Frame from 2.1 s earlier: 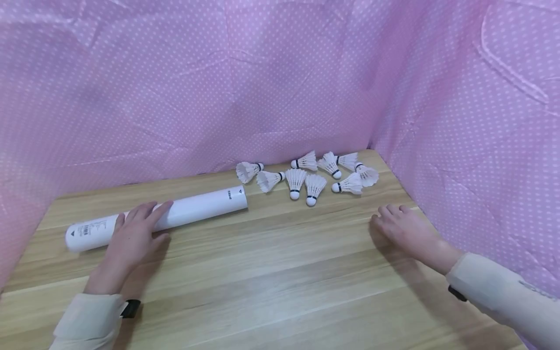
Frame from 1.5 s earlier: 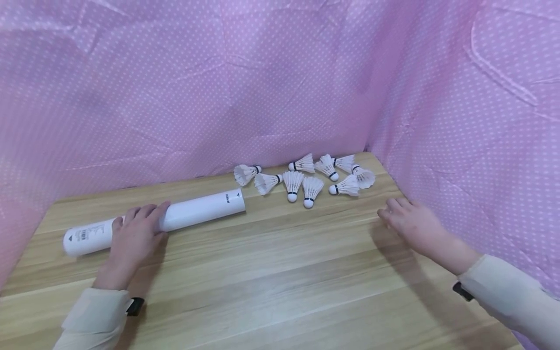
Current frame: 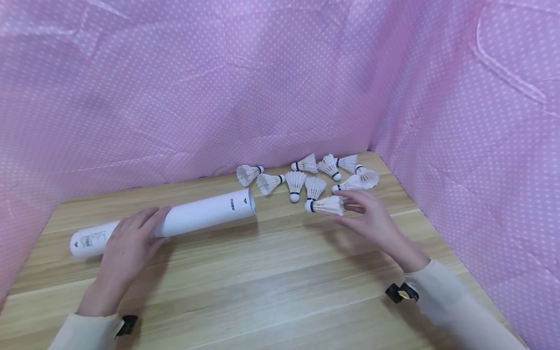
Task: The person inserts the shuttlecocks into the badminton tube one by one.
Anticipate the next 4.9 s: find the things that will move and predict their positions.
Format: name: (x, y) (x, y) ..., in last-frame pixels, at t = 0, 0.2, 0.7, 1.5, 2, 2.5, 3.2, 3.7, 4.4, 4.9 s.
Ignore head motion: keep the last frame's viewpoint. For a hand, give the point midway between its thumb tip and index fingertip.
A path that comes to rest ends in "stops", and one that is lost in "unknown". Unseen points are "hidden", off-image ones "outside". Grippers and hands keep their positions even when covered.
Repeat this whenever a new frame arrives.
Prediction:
white badminton tube: (164, 223) (166, 223) (170, 224) (174, 224) (175, 224) (174, 224) stops
white feather shuttlecock: (326, 206) (310, 206) (275, 205) (267, 207) (265, 206) (263, 207) hidden hidden hidden hidden
right hand: (333, 208) (318, 208) (280, 206) (264, 209) (265, 209) (262, 210) (265, 210) (306, 204) (349, 185) (356, 183)

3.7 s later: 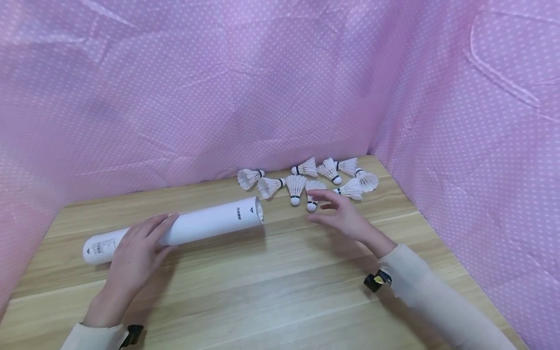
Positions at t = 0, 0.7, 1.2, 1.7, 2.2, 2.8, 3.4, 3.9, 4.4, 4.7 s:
white feather shuttlecock: (350, 190) (350, 190) (349, 189) (345, 193) (341, 194) (342, 195) (340, 198) (341, 198) (333, 197) (324, 198)
right hand: (307, 207) (349, 188) (356, 186) (353, 193) (348, 192) (348, 193) (348, 198) (350, 197) (344, 199) (336, 200)

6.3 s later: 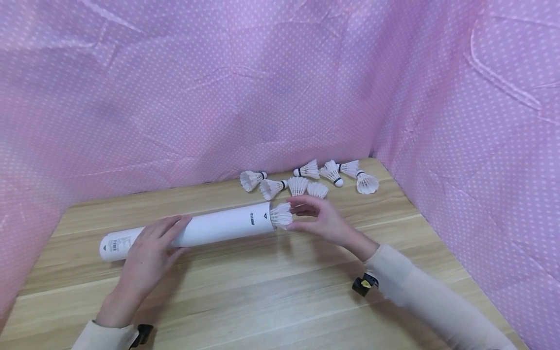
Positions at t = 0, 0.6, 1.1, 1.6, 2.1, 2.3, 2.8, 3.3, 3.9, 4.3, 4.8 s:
right hand: (285, 216) (278, 217) (278, 215) (274, 215) (273, 214) (271, 214) (270, 215) (276, 214) (304, 197) (321, 188) (323, 192)

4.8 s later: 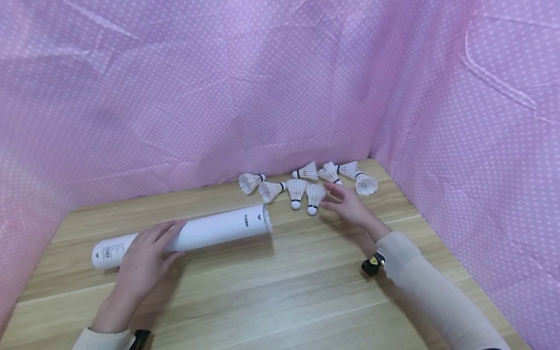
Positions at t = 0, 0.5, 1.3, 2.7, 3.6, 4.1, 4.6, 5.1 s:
white feather shuttlecock: (315, 198) (313, 202) (317, 208) (318, 208) (318, 210) (313, 213) (304, 214) (295, 212)
right hand: (322, 193) (324, 196) (328, 195) (325, 208) (326, 208) (323, 209) (315, 210) (307, 209)

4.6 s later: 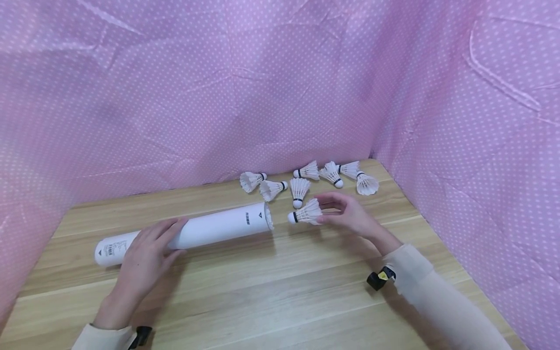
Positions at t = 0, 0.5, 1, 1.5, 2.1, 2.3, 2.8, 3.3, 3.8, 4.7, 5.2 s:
white feather shuttlecock: (306, 213) (297, 211) (289, 212) (283, 212) (278, 212) (279, 212) (275, 216) (273, 217) (276, 218) hidden hidden
right hand: (316, 210) (308, 208) (298, 209) (291, 209) (287, 210) (286, 210) (279, 215) (276, 217) (273, 217) (270, 216) (279, 218)

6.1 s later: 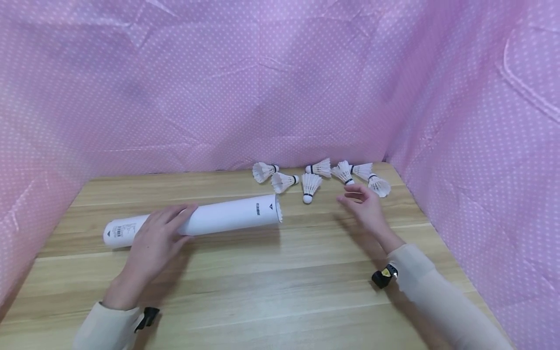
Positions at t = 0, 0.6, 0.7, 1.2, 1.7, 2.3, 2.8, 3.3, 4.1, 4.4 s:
right hand: (341, 193) (368, 183) (371, 182) (376, 182) (377, 181) (380, 183) stops

